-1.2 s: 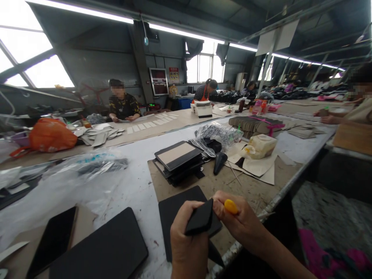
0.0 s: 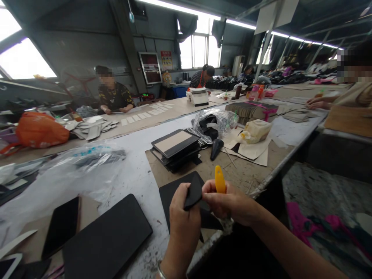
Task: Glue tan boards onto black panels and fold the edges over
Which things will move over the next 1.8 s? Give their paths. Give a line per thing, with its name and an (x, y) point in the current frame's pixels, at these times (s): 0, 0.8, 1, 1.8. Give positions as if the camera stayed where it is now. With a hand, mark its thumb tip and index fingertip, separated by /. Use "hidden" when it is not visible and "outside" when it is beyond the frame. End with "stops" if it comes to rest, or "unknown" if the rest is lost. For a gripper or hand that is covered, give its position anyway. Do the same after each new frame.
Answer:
yellow-handled glue brush: (223, 198) (223, 189) (219, 191) (213, 199)
bunch of black leather strips: (196, 198) (188, 192) (188, 192) (191, 215)
left hand: (194, 190)/(195, 196) (203, 180)/(205, 187) (203, 182)/(202, 189) (192, 184)/(203, 208)
right hand: (207, 193)/(208, 198) (208, 175)/(206, 186) (204, 178)/(205, 188) (200, 194)/(197, 196)

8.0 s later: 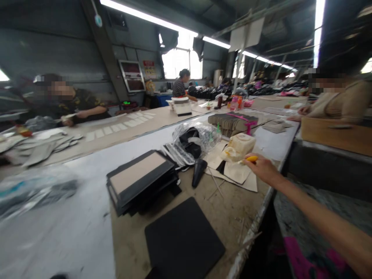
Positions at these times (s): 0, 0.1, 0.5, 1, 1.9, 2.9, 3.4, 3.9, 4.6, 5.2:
yellow-handled glue brush: (247, 160) (256, 168) (192, 243) (167, 236) outside (208, 206) (213, 209) (232, 235) (198, 274) (236, 242)
right hand: (245, 163)/(247, 162) (248, 169)/(247, 169) (187, 240)/(191, 233) (161, 235)/(168, 230) outside/(189, 274) (206, 207)/(208, 205) (208, 209)/(211, 209) (228, 231)/(229, 232) (196, 264)/(200, 258) (231, 233)/(234, 234)

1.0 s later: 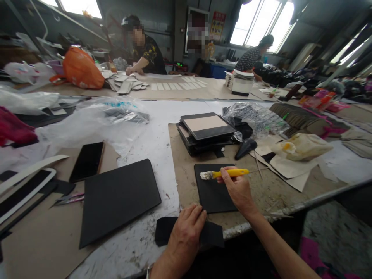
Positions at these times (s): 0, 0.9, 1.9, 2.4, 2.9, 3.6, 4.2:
yellow-handled glue brush: (224, 174) (240, 204) (261, 173) (264, 178) (280, 199) (242, 204) (278, 206)
right hand: (222, 170)/(223, 171) (236, 197)/(236, 199) (260, 172)/(258, 173) (261, 175)/(259, 177) (279, 194)/(275, 197) (245, 197)/(243, 198) (277, 198)/(276, 201)

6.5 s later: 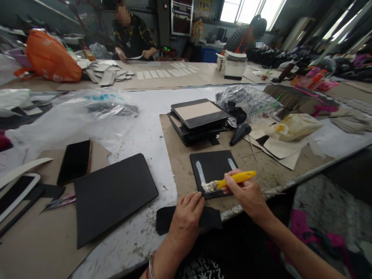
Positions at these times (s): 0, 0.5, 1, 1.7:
yellow-handled glue brush: (228, 181) (232, 185) (246, 184) (281, 181)
right hand: (224, 176)/(226, 178) (230, 178)/(230, 181) (244, 177)/(244, 180) (277, 174)/(276, 176)

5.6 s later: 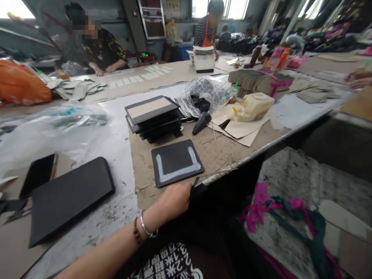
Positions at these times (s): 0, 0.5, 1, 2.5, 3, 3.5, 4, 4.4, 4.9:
yellow-handled glue brush: hidden hidden (294, 194) (219, 170) (202, 163) (206, 161) (207, 162) (203, 160) (204, 159)
bunch of black leather strips: (195, 188) (193, 232) (163, 218) (114, 190) (147, 192) (148, 205) stops
tan rectangular board: hidden hidden (226, 149) (184, 153) (170, 156) (176, 160) (178, 162) stops
left hand: (186, 197)/(190, 193) (178, 240)/(188, 235) (173, 225)/(174, 228) (124, 191)/(129, 201) (138, 196)/(150, 184) (139, 207)/(156, 185) stops

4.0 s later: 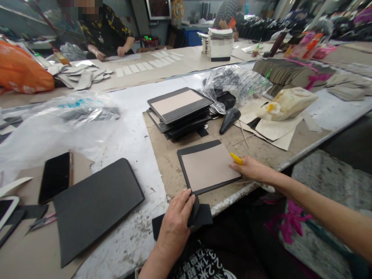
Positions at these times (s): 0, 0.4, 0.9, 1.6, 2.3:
yellow-handled glue brush: (249, 170) (241, 166) (242, 165) (239, 165) (238, 164)
right hand: (230, 165)/(239, 172) (229, 165)/(233, 171) (230, 166)/(234, 171) (229, 166)/(232, 169) (229, 165)/(233, 169)

